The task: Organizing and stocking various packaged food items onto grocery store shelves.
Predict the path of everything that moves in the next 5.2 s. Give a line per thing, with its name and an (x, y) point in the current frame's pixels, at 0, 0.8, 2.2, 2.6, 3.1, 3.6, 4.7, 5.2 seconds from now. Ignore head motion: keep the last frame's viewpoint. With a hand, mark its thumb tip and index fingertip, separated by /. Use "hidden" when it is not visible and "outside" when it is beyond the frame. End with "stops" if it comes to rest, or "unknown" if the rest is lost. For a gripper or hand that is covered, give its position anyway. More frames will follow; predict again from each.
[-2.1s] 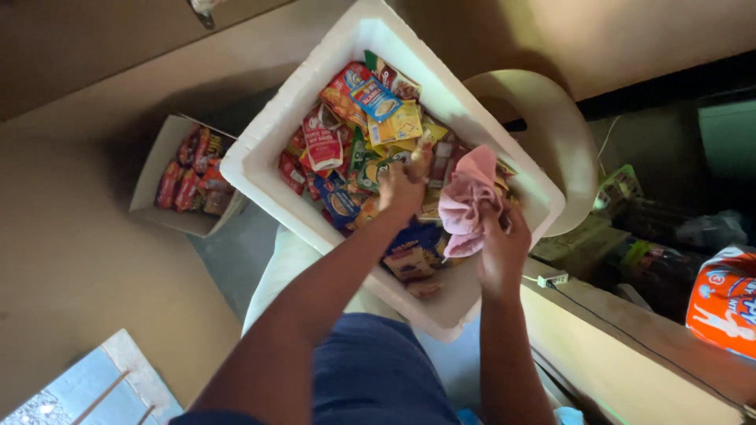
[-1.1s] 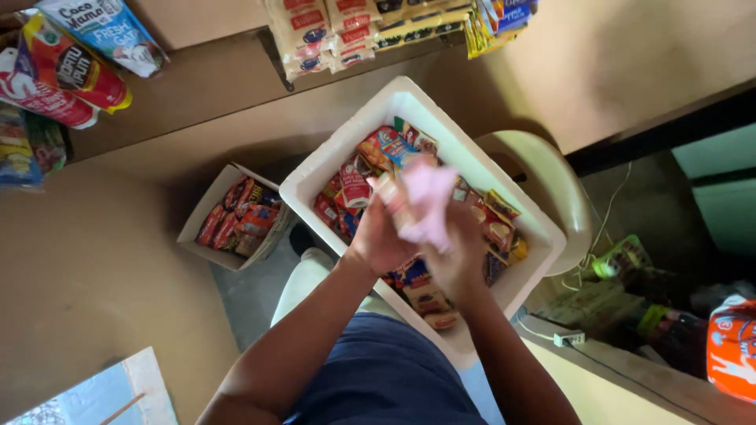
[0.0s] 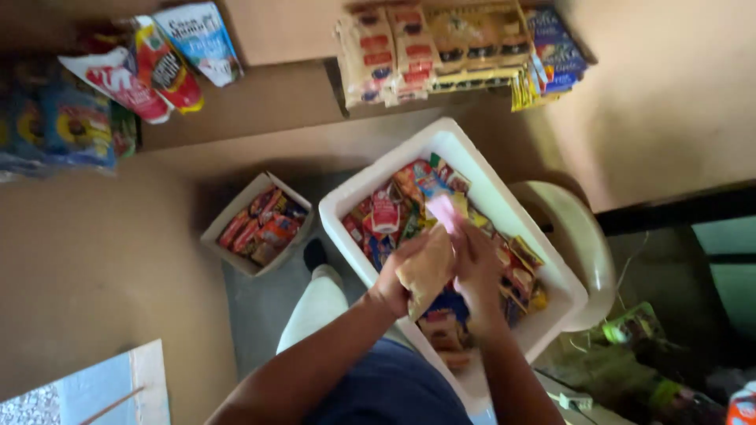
pink cloth: (444, 215) (457, 252) (457, 252) (459, 237) (477, 257) (492, 272) (480, 222) (468, 231)
beige and red coffee sachet: (425, 272) (381, 125) (331, 67) stops
orange Tang sachet: (420, 264) (420, 264) (420, 264) (420, 264) hidden hidden (410, 204) (436, 231)
left hand: (419, 225)/(444, 233) (377, 146)/(378, 135) (335, 90)/(336, 67) (406, 189)/(411, 180) (437, 269)/(434, 266) (440, 253)/(440, 247) (408, 221)/(408, 204) (433, 248)/(430, 226)
right hand: (459, 233)/(461, 219) (393, 139)/(400, 109) (349, 112)/(347, 89) (450, 220)/(456, 202) (491, 230)/(487, 222) (510, 247)/(503, 238) (484, 206)/(483, 205) (473, 194)/(448, 213)

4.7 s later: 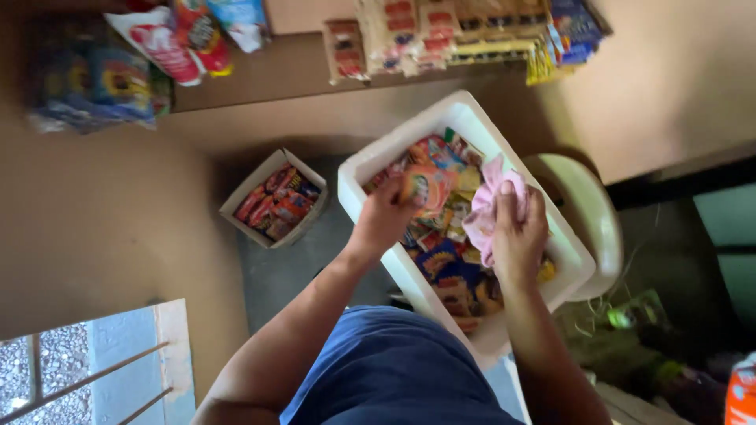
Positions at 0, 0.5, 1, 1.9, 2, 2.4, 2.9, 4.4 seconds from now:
pink cloth: (490, 210) (478, 220) (486, 228) (489, 308) (489, 308) (489, 308) (489, 308) (491, 209)
orange Tang sachet: (426, 189) (450, 213) (492, 178) (551, 128) (582, 88) (618, 6) hidden hidden
left hand: (425, 204)/(424, 188) (448, 227)/(445, 208) (481, 245)/(481, 223) (535, 141)/(531, 126) (558, 102)/(553, 81) (608, 9)/(602, 12) (613, 4)/(600, 13) (489, 214)/(492, 202)
right hand: (495, 188)/(494, 188) (485, 177)/(462, 196) (495, 206)/(505, 198) (562, 142)/(557, 138) (593, 99)/(591, 95) outside (623, 0)/outside (513, 200)/(518, 177)

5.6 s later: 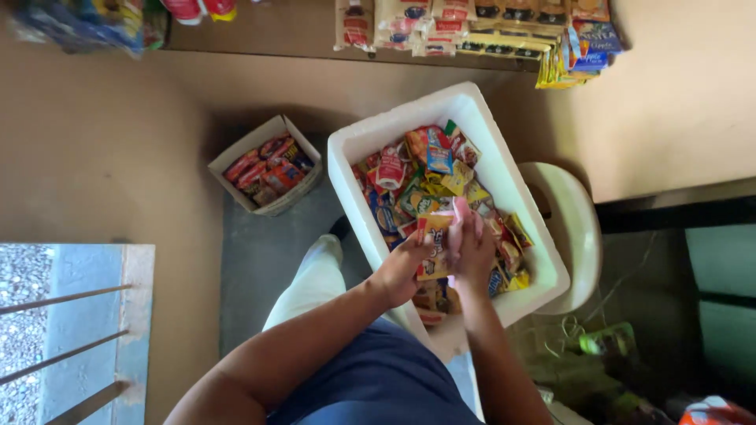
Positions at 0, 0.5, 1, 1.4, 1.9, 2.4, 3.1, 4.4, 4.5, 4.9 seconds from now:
pink cloth: (463, 224) (482, 253) (482, 253) (482, 253) (482, 253) (482, 253) (477, 291) (412, 232) (448, 225) (427, 165)
yellow Cheez Whiz pouch: (433, 244) (419, 188) outside outside outside hidden hidden hidden hidden hidden
blue sunflower seeds packet: (429, 256) (429, 256) (429, 256) (429, 256) (429, 256) (429, 256) (443, 255) (455, 160) (440, 165) (452, 147)
left hand: (432, 240)/(444, 229) (411, 176)/(416, 169) outside outside outside (464, 27)/(473, 8) (434, 261)/(422, 254) (438, 143)/(461, 161) (431, 146)/(456, 159) (421, 143)/(456, 159)
right hand: (467, 227)/(464, 215) (446, 217)/(445, 207) outside outside outside outside (467, 277)/(470, 259) (425, 227)/(435, 203) (456, 208)/(470, 190) (429, 171)/(457, 133)

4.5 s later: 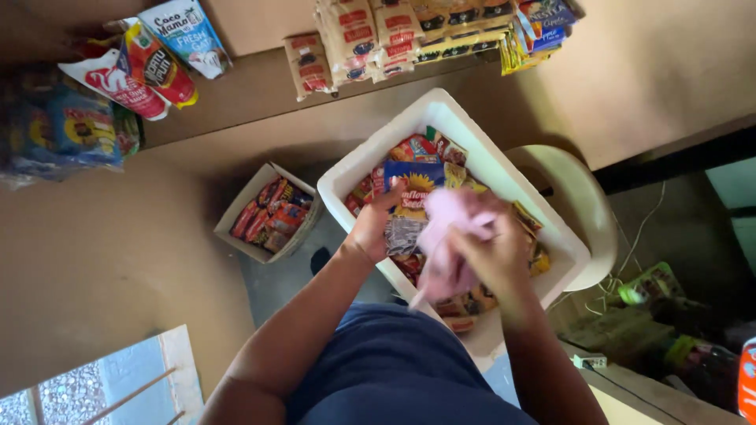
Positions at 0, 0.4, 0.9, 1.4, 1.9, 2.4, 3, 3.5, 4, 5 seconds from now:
pink cloth: (449, 242) (413, 191) (443, 200) (421, 203) (449, 286) (459, 298) (459, 298) (459, 298) (459, 298) (501, 278)
blue sunflower seeds packet: (411, 207) (417, 189) (424, 167) (409, 158) (440, 209) (536, 107) outside outside hidden hidden
left hand: (403, 185)/(431, 187) (397, 180)/(433, 183) (414, 165)/(454, 173) (404, 161)/(447, 170) (435, 190)/(452, 191) (530, 123)/(526, 92) outside outside (534, 109)/(525, 94) (451, 243)/(447, 244)
right hand: (440, 237)/(448, 217) (406, 210)/(418, 170) (440, 176)/(455, 162) (429, 186)/(438, 152) (473, 241)/(481, 227) (561, 157)/(565, 138) outside outside (535, 151)/(529, 142) (517, 255)/(514, 239)

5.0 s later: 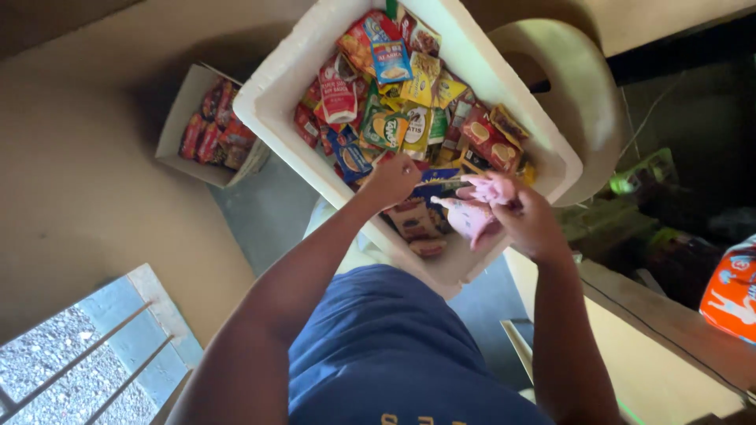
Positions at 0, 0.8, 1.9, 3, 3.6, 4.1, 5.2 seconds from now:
pink cloth: (475, 210) (384, 138) (406, 162) (321, 194) (451, 242) stops
blue sunflower seeds packet: (437, 183) (356, 97) (369, 156) (287, 137) outside hidden hidden
left hand: (414, 174)/(410, 173) (335, 125)/(396, 113) (319, 141)/(336, 112) (217, 85)/(327, 109) outside unknown
right hand: (492, 203)/(491, 179) (379, 138)/(392, 91) (370, 183)/(370, 173) (334, 251)/(324, 217) (502, 98)/(538, 41) unknown

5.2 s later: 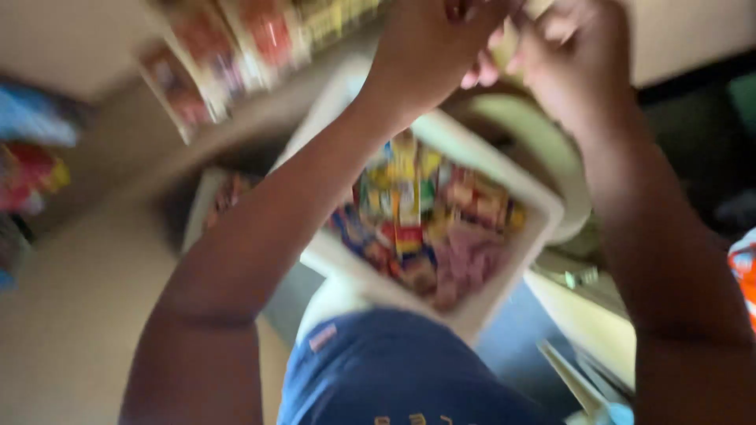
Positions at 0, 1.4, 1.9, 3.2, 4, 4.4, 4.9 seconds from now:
pink cloth: (467, 260) (456, 237) (428, 214) (416, 256) (366, 361) (402, 330) (475, 373)
blue sunflower seeds packet: hidden (403, 219) (409, 226) (382, 257) (336, 335) (346, 305) (448, 297)
left hand: outside/(484, 16) (405, 230)/(400, 217) (394, 211)/(432, 202) (380, 254)/(423, 227) (324, 294)/(349, 256) (319, 258)/(342, 246) (385, 211)/(386, 193)
right hand: (521, 2)/(518, 16) (463, 243)/(470, 222) (425, 229)/(430, 194) (419, 280)/(418, 249) (369, 342)/(352, 308) (411, 335)/(398, 311) (459, 271)/(463, 229)

